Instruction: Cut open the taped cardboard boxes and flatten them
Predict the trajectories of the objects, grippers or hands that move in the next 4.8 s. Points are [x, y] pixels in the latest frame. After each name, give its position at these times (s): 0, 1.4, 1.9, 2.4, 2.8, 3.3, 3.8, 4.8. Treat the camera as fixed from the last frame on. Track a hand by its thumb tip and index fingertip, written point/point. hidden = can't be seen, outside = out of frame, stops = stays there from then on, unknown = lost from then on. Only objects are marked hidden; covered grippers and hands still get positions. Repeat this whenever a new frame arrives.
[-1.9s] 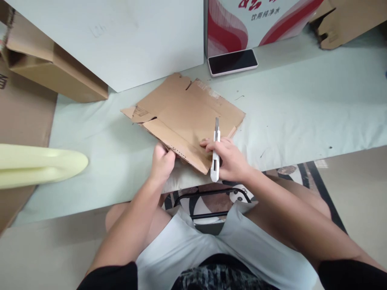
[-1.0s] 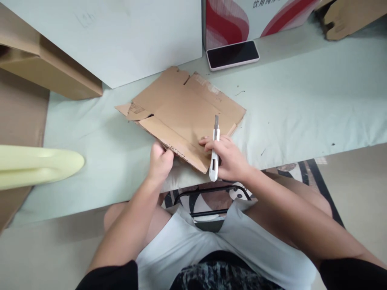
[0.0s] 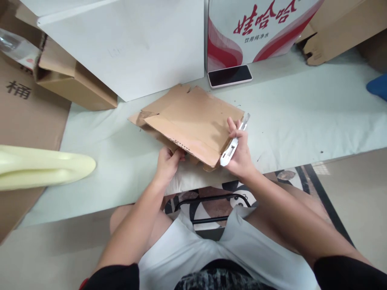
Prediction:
flattened brown cardboard box: [190, 123] hidden [183, 133] [181, 132] [178, 134] [179, 131] [182, 135] [188, 141]
white utility knife: hidden [246, 136] [245, 135] [240, 136] [230, 137] [229, 137] [233, 136] [231, 138]

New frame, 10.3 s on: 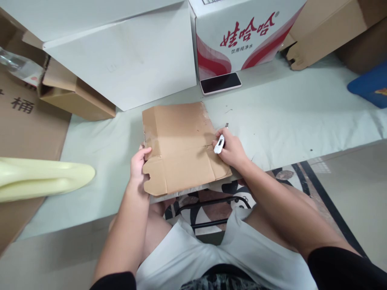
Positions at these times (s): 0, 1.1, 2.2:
flattened brown cardboard box: [183, 147] [183, 147] [172, 135]
white utility knife: [220, 142] [219, 142] [239, 141]
left hand: [152, 148]/[150, 142] [153, 146]/[152, 143] [141, 145]/[141, 146]
right hand: [213, 143]/[216, 139] [213, 144]/[214, 139] [221, 140]/[227, 137]

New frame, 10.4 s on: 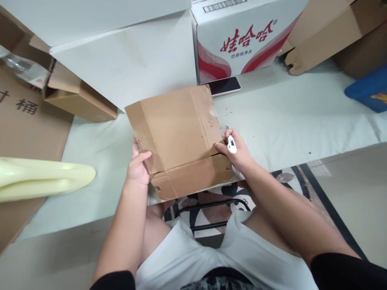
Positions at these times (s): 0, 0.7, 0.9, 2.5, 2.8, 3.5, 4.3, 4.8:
flattened brown cardboard box: [180, 141] [160, 119] [166, 122] hidden [321, 38] stops
white utility knife: [231, 143] [238, 149] [229, 155] hidden hidden [205, 163] [201, 163] [200, 162]
left hand: [153, 152]/[141, 135] [146, 146]/[143, 143] [151, 146]/[149, 145] [171, 152]/[162, 161] [170, 152]/[161, 161] [160, 151]/[156, 159] unknown
right hand: [215, 145]/[226, 139] [219, 150]/[219, 145] [206, 159]/[214, 157] unknown

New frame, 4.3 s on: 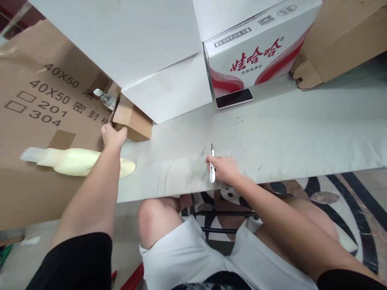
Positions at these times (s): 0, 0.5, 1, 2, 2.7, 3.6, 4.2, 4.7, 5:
white utility knife: [212, 165] [211, 164] [224, 150] [243, 134] [237, 139] [229, 146] [227, 152] [226, 158] [225, 166]
taped brown cardboard box: hidden hidden [165, 147] [194, 144] [190, 138] [201, 151] [203, 151] [200, 152] [200, 152]
right hand: [210, 167]/[207, 164] [211, 166]/[206, 163] [216, 146]/[215, 146] [224, 130]/[239, 126] [222, 138]/[234, 134] [211, 151]/[222, 139] [225, 141]/[216, 137] [209, 154]/[210, 151] [209, 160]/[212, 159]

